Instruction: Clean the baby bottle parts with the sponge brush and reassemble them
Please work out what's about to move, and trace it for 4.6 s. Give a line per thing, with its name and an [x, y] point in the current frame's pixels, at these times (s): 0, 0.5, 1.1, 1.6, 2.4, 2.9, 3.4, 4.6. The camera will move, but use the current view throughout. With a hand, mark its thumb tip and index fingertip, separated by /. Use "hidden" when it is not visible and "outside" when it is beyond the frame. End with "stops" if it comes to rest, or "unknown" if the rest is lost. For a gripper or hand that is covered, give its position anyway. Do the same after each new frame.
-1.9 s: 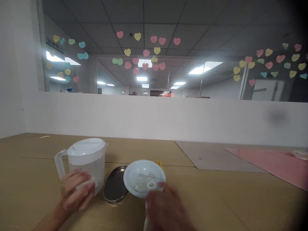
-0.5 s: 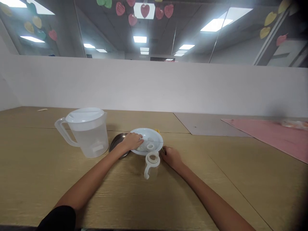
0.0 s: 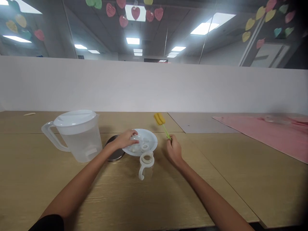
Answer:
yellow sponge brush with green handle: [165, 128] [154, 137] [153, 141] [158, 135] [156, 136] [155, 135] [151, 141] [158, 132]
clear bottle cap: [135, 138] [136, 125] [142, 136] [135, 136] hidden hidden hidden hidden
clear nipple with weighted straw: [135, 149] [135, 149] [135, 149] [135, 149] [141, 143] [144, 140] hidden [141, 124]
left hand: [139, 140]/[138, 135] [137, 130]/[138, 120] [142, 131]/[143, 130] [134, 139]/[136, 131] [146, 142]/[143, 143] [143, 140]/[144, 141] [143, 141]/[145, 141] [140, 123]/[143, 126]
right hand: [170, 140]/[167, 138] [163, 146]/[162, 150] [163, 146]/[163, 148] [167, 142]/[167, 144] [167, 142]/[166, 145] [162, 142]/[162, 147] [152, 148]/[157, 153] [163, 139]/[165, 146]

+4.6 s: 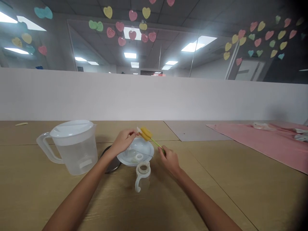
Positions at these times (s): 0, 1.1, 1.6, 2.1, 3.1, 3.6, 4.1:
yellow sponge brush with green handle: [153, 141] [149, 147] [150, 144] [151, 147] [147, 151] [147, 148] [150, 145]
clear bottle cap: hidden hidden [130, 144] [137, 134] [132, 144] [111, 156] hidden
clear nipple with weighted straw: [136, 133] hidden hidden [104, 162] stops
right hand: [159, 148]/[160, 154] [157, 151]/[159, 155] [158, 149]/[160, 154] [159, 151]/[160, 155] [156, 154]/[157, 156] [156, 152]/[158, 155] [157, 150]/[159, 154]

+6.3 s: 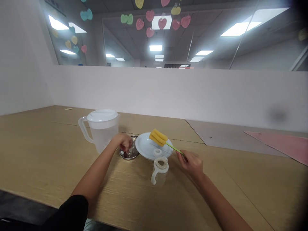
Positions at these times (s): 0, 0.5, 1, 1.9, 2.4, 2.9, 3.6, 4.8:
yellow sponge brush with green handle: [169, 146] [169, 146] [169, 145] [166, 147] [168, 146] [170, 144] [174, 140] [160, 147]
baby bottle with white handles: [161, 171] [161, 171] [161, 171] [161, 171] [161, 171] [161, 171] [163, 163] [146, 132]
white collar ring: [158, 152] [158, 152] [153, 149] [147, 134] [129, 146] [129, 152] stops
left hand: [126, 153]/[129, 150] [153, 152]/[155, 151] [152, 149]/[151, 149] [148, 138]/[148, 128] [132, 147]/[131, 142] [140, 146]/[136, 143] [165, 172]/[168, 155] [150, 132]/[155, 132]
right hand: [178, 152]/[180, 154] [179, 152]/[180, 155] [179, 153]/[180, 156] [175, 154]/[177, 156] [176, 152]/[178, 155] [177, 150]/[180, 153] [182, 149]/[183, 150] [169, 157]/[168, 154]

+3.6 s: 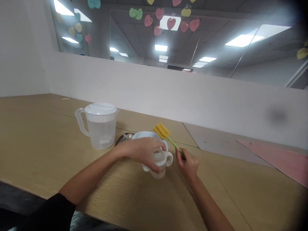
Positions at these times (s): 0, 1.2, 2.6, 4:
yellow sponge brush with green handle: [170, 141] [160, 145] [178, 143] [175, 149]
baby bottle with white handles: [158, 162] [144, 130] [142, 121] [155, 168]
left hand: [159, 171]/[163, 154] [148, 131]/[152, 131] [142, 127]/[151, 116] [158, 175]/[165, 164]
right hand: [178, 150]/[178, 152] [164, 157]/[163, 154] [178, 151]/[177, 152] [165, 157]/[161, 155]

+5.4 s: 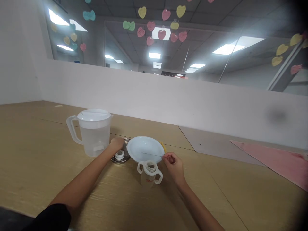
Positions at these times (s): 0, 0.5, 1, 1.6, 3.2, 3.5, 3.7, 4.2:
clear nipple with weighted straw: hidden hidden [117, 142] [146, 137] hidden [152, 150] stops
thin wire straw brush: [154, 155] [158, 154] [155, 156] [158, 150] [160, 156] [161, 155] [159, 155] [158, 154]
left hand: [125, 146]/[123, 143] [125, 145]/[123, 141] [121, 136]/[122, 136] [142, 137]/[142, 140] unknown
right hand: [163, 155]/[165, 157] [164, 157]/[164, 154] [167, 153]/[166, 152] [173, 150]/[166, 147] [174, 170]/[165, 168] [173, 165]/[165, 162] [168, 162]/[161, 159] [167, 162]/[160, 159]

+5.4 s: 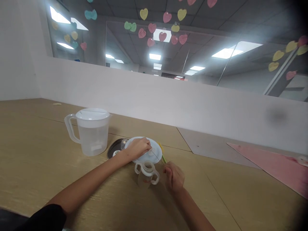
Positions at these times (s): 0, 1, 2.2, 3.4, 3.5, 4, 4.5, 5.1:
clear nipple with weighted straw: [150, 150] [159, 159] [159, 157] [142, 147] [140, 152] [148, 135] [162, 141] [162, 143]
thin wire straw brush: [158, 158] [160, 162] [163, 163] [160, 158] [159, 156] [155, 153] [164, 155] hidden
left hand: [150, 149]/[149, 151] [157, 156]/[155, 158] [157, 153]/[158, 154] [140, 148]/[141, 150] [139, 151]/[141, 153] [148, 136]/[147, 141] [158, 142]/[158, 148] [159, 146]/[158, 152]
right hand: [168, 168]/[163, 173] [160, 164]/[158, 166] [164, 166]/[165, 178] [168, 161]/[169, 173] [165, 161]/[166, 172] [161, 157]/[163, 168] [171, 159]/[167, 158] [150, 178]/[148, 175]

